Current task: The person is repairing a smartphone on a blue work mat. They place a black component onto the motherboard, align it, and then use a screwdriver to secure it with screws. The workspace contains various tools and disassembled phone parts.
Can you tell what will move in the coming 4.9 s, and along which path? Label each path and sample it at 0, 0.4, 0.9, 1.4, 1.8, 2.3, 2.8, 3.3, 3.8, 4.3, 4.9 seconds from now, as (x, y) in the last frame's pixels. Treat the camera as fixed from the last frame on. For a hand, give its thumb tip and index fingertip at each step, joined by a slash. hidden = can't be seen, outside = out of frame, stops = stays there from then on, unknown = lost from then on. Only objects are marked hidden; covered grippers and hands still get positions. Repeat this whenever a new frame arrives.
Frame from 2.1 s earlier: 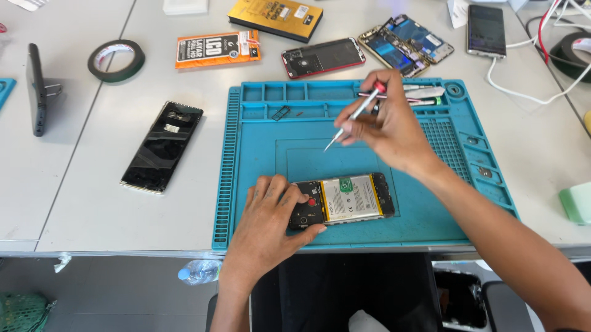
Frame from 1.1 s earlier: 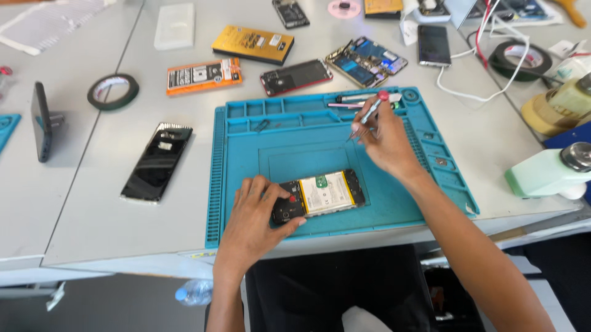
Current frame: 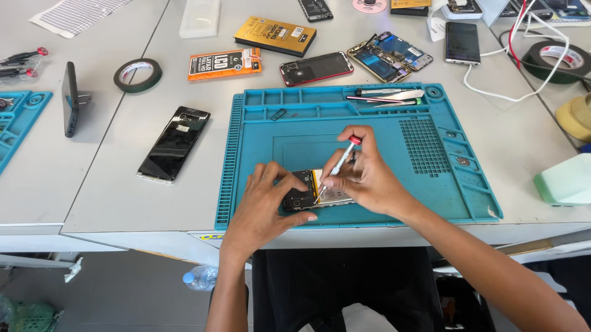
silver screwdriver with red cap: (338, 167) (336, 170) (335, 169) (320, 187) (320, 175) (328, 166) (381, 110) (348, 136) (320, 168) (318, 169) (298, 190)
left hand: (310, 220)/(303, 194) (306, 215)/(311, 204) (304, 213)/(302, 209) (303, 212)/(295, 207) (307, 212)/(293, 200) (306, 213)/(291, 199) (305, 209)/(295, 180) (291, 212)/(292, 163) (289, 213)/(290, 162) (289, 212)/(290, 161) (291, 209)/(291, 171)
right hand: (327, 183)/(338, 140) (326, 184)/(338, 147) (326, 182)/(338, 146) (314, 199)/(306, 169) (305, 202)/(314, 165) (318, 183)/(323, 146) (370, 125)/(384, 87) (339, 151)/(354, 106) (312, 185)/(323, 139) (310, 184)/(322, 141) (302, 201)/(285, 172)

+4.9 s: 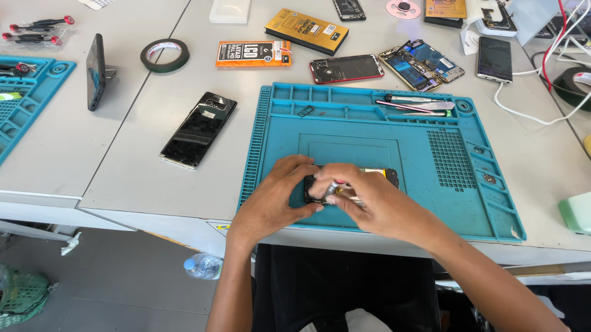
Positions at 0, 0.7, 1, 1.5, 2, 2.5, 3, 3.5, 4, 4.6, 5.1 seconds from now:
silver screwdriver with red cap: (331, 190) (328, 181) (322, 184) (329, 82) (321, 82) (326, 83) (309, 85) (341, 89) (316, 89) (327, 90) (413, 102)
right hand: (331, 202)/(320, 171) (323, 197)/(308, 164) (321, 195)/(302, 162) (325, 92)/(331, 60) (320, 91)/(320, 59) (324, 94)/(325, 58) (309, 96)/(303, 62) (332, 96)/(339, 79) (310, 94)/(315, 79) (321, 95)/(327, 80) (404, 104)/(413, 92)

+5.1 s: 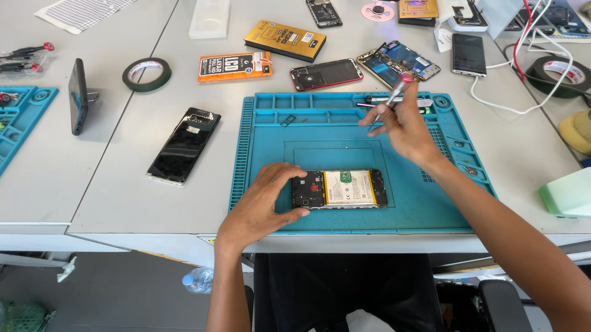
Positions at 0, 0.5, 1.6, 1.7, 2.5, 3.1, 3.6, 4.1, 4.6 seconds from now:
silver screwdriver with red cap: (389, 101) (386, 109) (324, 158) (324, 158) (318, 168) (307, 178) (306, 168) (314, 160) (378, 111)
left hand: (301, 214)/(306, 174) (302, 213)/(308, 175) (302, 217)/(299, 165) (301, 215)/(300, 166) (301, 214)/(299, 167) (302, 216)/(298, 168) (300, 215)/(296, 165) (290, 217)/(289, 167) (294, 212)/(295, 166)
right hand: (381, 104)/(388, 92) (375, 123)/(397, 82) (316, 170)/(324, 128) (315, 171)/(323, 129) (309, 182)/(312, 144) (309, 189)/(293, 161) (306, 183)/(292, 152) (310, 178)/(301, 134) (366, 122)/(385, 84)

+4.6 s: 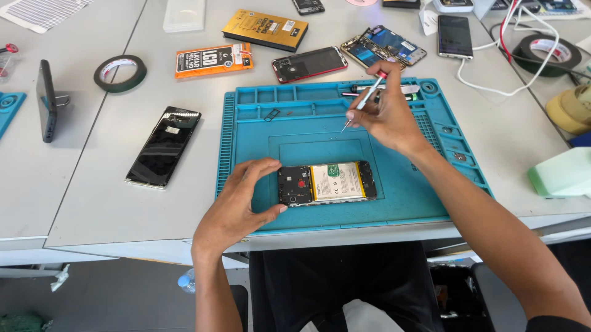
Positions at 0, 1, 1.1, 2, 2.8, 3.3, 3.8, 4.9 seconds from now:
silver screwdriver with red cap: (363, 102) (311, 161) (310, 163) (309, 163) (304, 171) (290, 180) (293, 185) (336, 126)
left hand: (281, 212)/(279, 164) (289, 214)/(286, 165) stops
right hand: (351, 114)/(369, 74) (301, 176)/(309, 131) (300, 178)/(308, 134) (299, 176)/(308, 135) (297, 190)/(295, 153) (291, 191)/(276, 164) (297, 194)/(281, 172) (331, 135)/(336, 98)

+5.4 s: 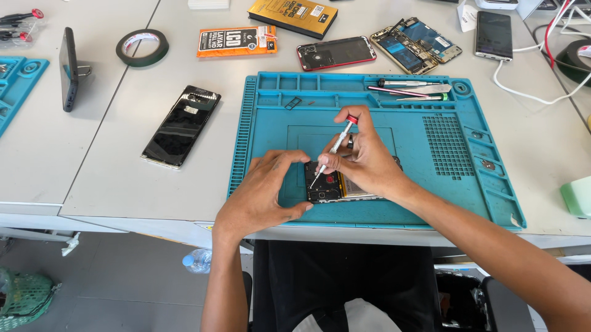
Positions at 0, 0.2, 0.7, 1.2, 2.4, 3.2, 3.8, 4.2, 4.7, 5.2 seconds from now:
silver screwdriver with red cap: (333, 150) (333, 151) (333, 156) (314, 168) (370, 92) (336, 138) (333, 146) (335, 141) (324, 153) (320, 153)
left hand: (305, 209)/(310, 158) (305, 209)/(309, 158) (305, 208)/(309, 158) (305, 208)/(304, 160) (306, 207)/(305, 165) (305, 208)/(307, 159) (306, 208)/(306, 159) (306, 207)/(312, 178) (305, 209)/(300, 182) (305, 208)/(300, 179)
right hand: (322, 160)/(334, 122) (323, 158)/(336, 121) (321, 169)/(330, 135) (314, 178)/(298, 151) (358, 100)/(376, 63) (327, 151)/(340, 108) (321, 159)/(331, 124) (323, 153)/(335, 114) (323, 167)/(319, 138) (317, 167)/(306, 137)

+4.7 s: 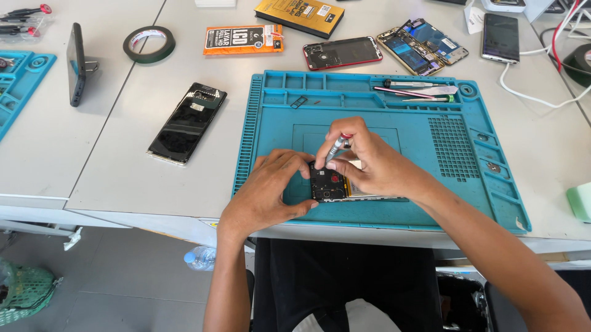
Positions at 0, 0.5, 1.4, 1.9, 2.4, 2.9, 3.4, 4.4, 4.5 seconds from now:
silver screwdriver with red cap: (332, 152) (329, 152) (331, 147) (313, 75) (336, 70) (339, 73) (368, 66) (382, 103) (382, 103)
left hand: (312, 207)/(308, 180) (312, 206)/(307, 177) (312, 208)/(304, 178) (313, 207)/(300, 180) (312, 208)/(300, 178) (312, 207)/(301, 178) (313, 209)/(310, 172) (314, 205)/(322, 169) (313, 205)/(322, 169)
right hand: (331, 166)/(328, 136) (325, 166)/(315, 135) (326, 164)/(323, 124) (306, 91)/(308, 57) (331, 89)/(333, 47) (333, 84)/(331, 55) (361, 62)/(357, 39) (372, 110)/(367, 106) (373, 108)/(367, 103)

